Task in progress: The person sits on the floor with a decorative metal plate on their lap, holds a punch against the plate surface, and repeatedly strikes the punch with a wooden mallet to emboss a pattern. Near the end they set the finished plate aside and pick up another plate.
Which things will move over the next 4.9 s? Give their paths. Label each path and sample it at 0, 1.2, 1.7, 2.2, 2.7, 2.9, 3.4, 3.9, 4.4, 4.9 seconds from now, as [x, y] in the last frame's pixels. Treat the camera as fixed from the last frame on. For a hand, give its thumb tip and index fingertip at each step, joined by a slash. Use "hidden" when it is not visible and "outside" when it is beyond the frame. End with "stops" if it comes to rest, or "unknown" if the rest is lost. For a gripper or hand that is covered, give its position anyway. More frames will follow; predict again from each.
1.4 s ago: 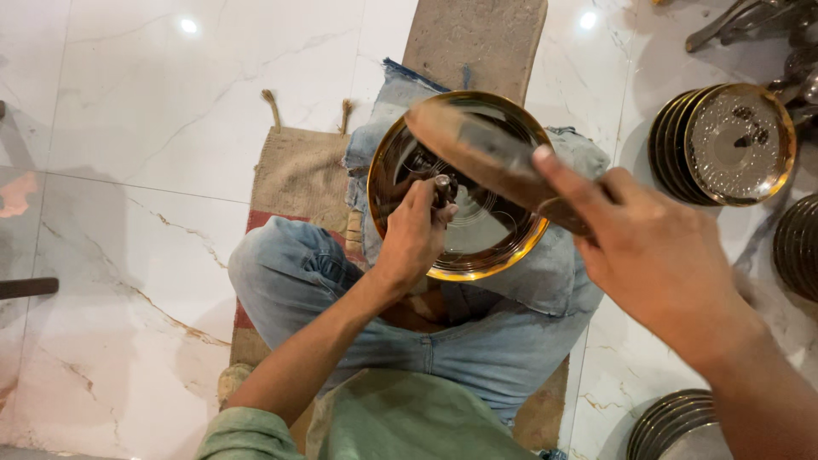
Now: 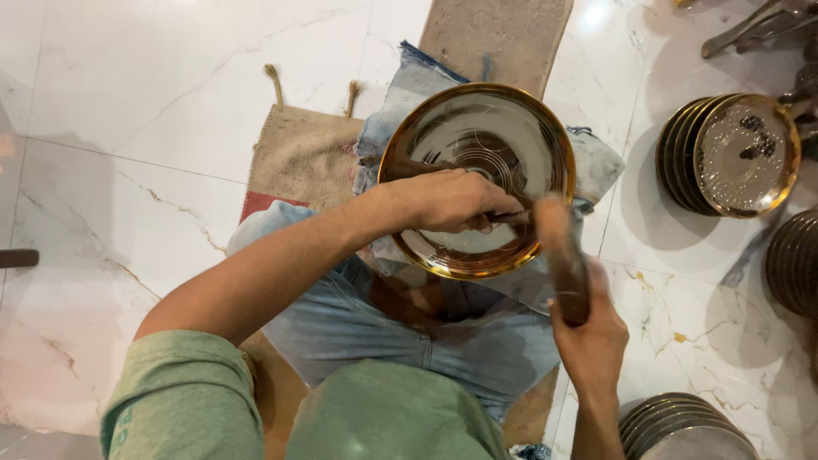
wooden mallet: [569, 275] [607, 224] [580, 275] [588, 279] [592, 240] [590, 212] [582, 238] [588, 222] [609, 307] [591, 301]
metal punch: [506, 217] [441, 200] [500, 216] [481, 196] [476, 195] [458, 190] [453, 201] [447, 211] [496, 241] [455, 197]
left hand: [490, 231]/[531, 209] [452, 209]/[441, 183] [481, 232]/[504, 206] [475, 221]/[493, 186] [467, 217]/[481, 185] [457, 214]/[458, 186] [426, 228]/[407, 210] [459, 220]/[454, 197] [485, 256]/[504, 235] [463, 222]/[460, 188]
right hand: [551, 305]/[592, 263] [615, 231]/[544, 174] [585, 313]/[595, 249] [555, 314]/[617, 270] [595, 271]/[597, 206] [606, 253]/[588, 175] [548, 231]/[459, 186] [626, 242]/[554, 188] [568, 328]/[605, 305] [547, 324]/[617, 288]

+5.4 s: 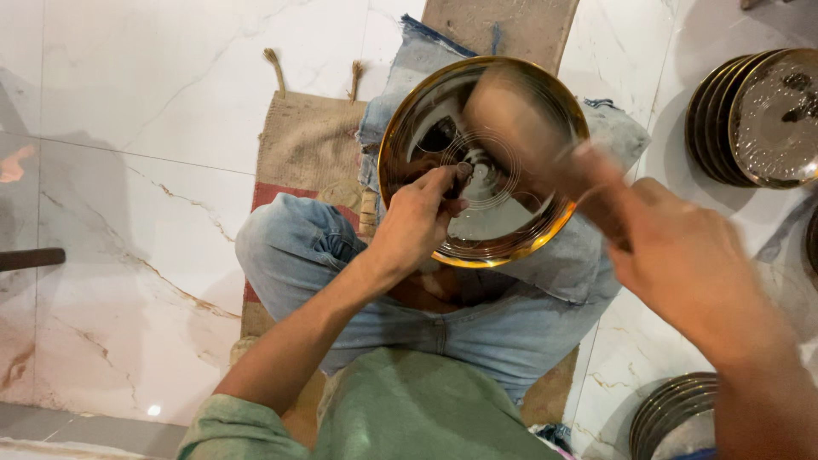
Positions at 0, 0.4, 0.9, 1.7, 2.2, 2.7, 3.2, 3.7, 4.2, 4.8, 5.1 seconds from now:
wooden mallet: [594, 192] [615, 230] [630, 296] [575, 353] [579, 331] [613, 230] [610, 211] [601, 298] [613, 330] [588, 336] [603, 325]
metal punch: [458, 179] [432, 209] [443, 207] [527, 259] [521, 235] [446, 192] [476, 196] [521, 237] [519, 244] [523, 252] [519, 246]
left hand: [465, 203]/[465, 174] [449, 208]/[432, 199] [463, 205]/[447, 198] [503, 269]/[535, 265] [502, 246]/[529, 222] [468, 211]/[451, 182] [481, 216]/[484, 183] [497, 252]/[526, 231] [494, 261]/[524, 248] [495, 264]/[537, 249] [492, 256]/[527, 246]
right hand: [611, 242]/[595, 149] [618, 238]/[520, 172] [571, 296]/[644, 280] [549, 365]/[571, 347] [569, 347]/[589, 318] [590, 246]/[610, 172] [604, 231]/[607, 146] [573, 307]/[630, 277] [554, 332]/[619, 315] [548, 338]/[621, 317] [551, 334]/[605, 304]

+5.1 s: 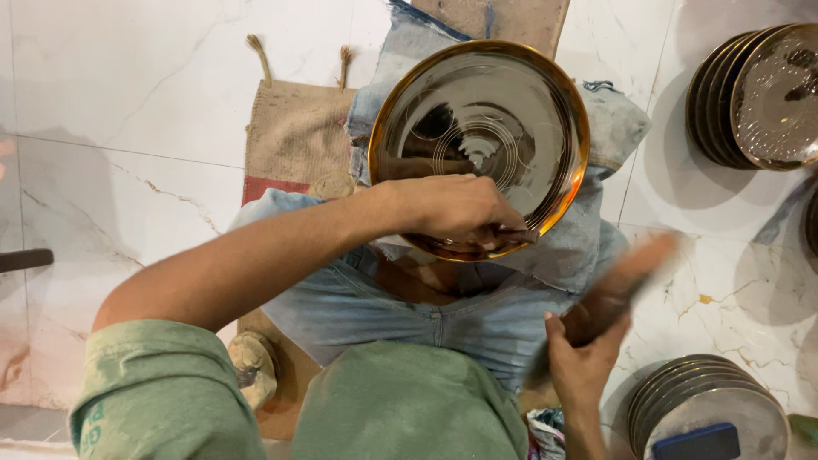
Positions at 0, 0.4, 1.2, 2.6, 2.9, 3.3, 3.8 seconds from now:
wooden mallet: [598, 310] [608, 250] [606, 221] [607, 231] [610, 192] [642, 177] [610, 234]
metal punch: [514, 235] [439, 189] [486, 191] [486, 193] [435, 187] [435, 198] [499, 197]
left hand: [487, 245]/[522, 235] [459, 209]/[442, 178] [483, 215]/[493, 186] [479, 214]/[491, 186] [460, 203]/[442, 182] [459, 201]/[439, 183] [489, 224]/[504, 198]
right hand: [547, 320]/[600, 290] [587, 261]/[591, 191] [596, 242]/[613, 162] [589, 256]/[632, 185] [617, 224]/[590, 143] [585, 185]/[549, 93] [603, 260]/[623, 194]

